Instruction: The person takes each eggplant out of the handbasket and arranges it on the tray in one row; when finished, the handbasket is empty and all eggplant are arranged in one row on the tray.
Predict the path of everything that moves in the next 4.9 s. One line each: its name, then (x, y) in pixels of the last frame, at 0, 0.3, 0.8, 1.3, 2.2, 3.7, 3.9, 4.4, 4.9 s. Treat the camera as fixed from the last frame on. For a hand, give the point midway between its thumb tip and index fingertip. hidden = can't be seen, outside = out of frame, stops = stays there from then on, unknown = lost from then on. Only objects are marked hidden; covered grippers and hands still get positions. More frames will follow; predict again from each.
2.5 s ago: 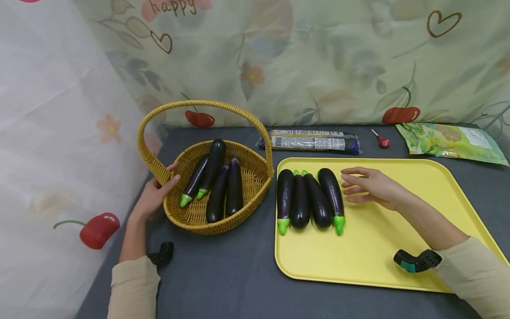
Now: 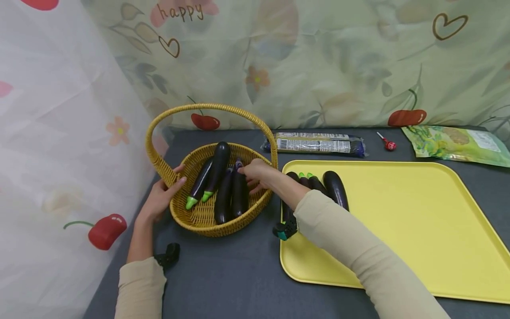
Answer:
eggplant with purple stem: (240, 191) (240, 191) (237, 189) (234, 184) (241, 188) (357, 200) (361, 198) (358, 201) (357, 201)
right hand: (242, 169) (240, 172) (235, 173) (231, 163) (234, 161) (344, 174) (350, 175) (348, 180) (348, 183)

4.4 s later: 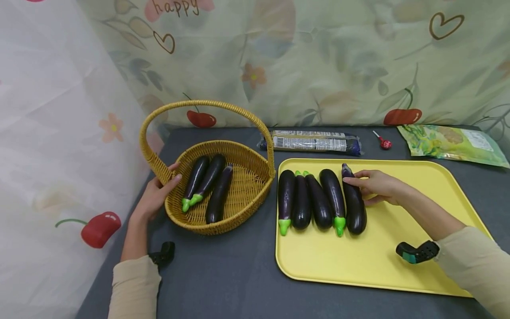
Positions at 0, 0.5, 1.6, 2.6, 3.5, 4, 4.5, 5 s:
right hand: (344, 178) (344, 181) (346, 186) (348, 183) (327, 171) (283, 177) (241, 177) (229, 174)

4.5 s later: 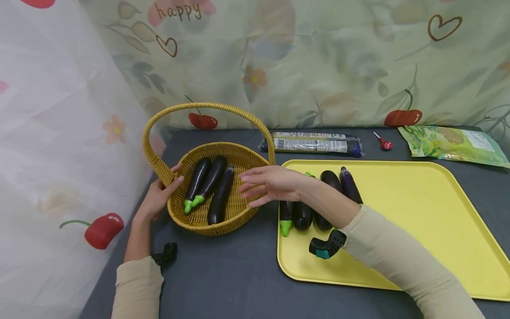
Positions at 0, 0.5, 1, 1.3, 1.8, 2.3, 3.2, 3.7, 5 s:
eggplant with purple stem: (221, 196) (221, 196) (220, 196) (215, 196) (212, 196) (217, 189) (225, 185) (256, 195) (368, 193)
right hand: (243, 178) (230, 175) (227, 179) (223, 182) (221, 181) (224, 172) (226, 162) (251, 169) (360, 170)

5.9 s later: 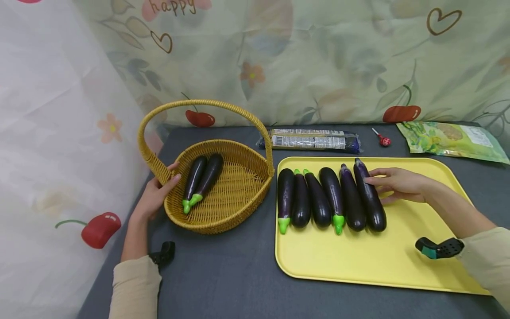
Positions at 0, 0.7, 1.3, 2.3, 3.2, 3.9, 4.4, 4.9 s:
right hand: (361, 177) (359, 178) (368, 169) (302, 169) (238, 174) (222, 171) (218, 169) (212, 170)

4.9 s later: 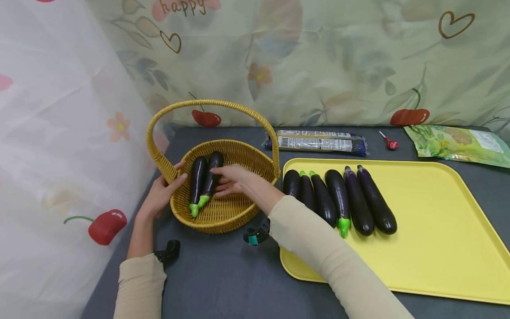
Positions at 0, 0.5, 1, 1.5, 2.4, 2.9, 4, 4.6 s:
eggplant with green stem: (212, 177) (212, 176) (218, 173) (224, 169) (265, 187) (308, 204) (399, 190) (392, 198)
right hand: (217, 170) (213, 175) (223, 167) (227, 163) (267, 178) (306, 193) (396, 182) (388, 189)

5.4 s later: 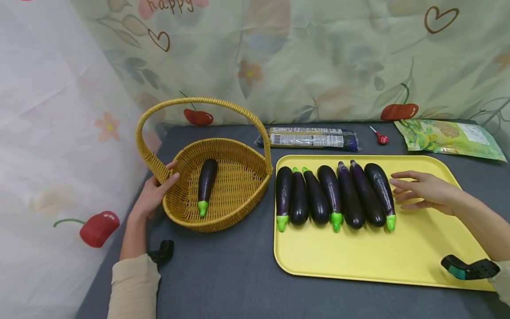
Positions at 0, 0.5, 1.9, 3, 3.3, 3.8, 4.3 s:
right hand: (386, 177) (385, 163) (259, 181) (216, 174) (213, 177) (207, 181) (206, 183)

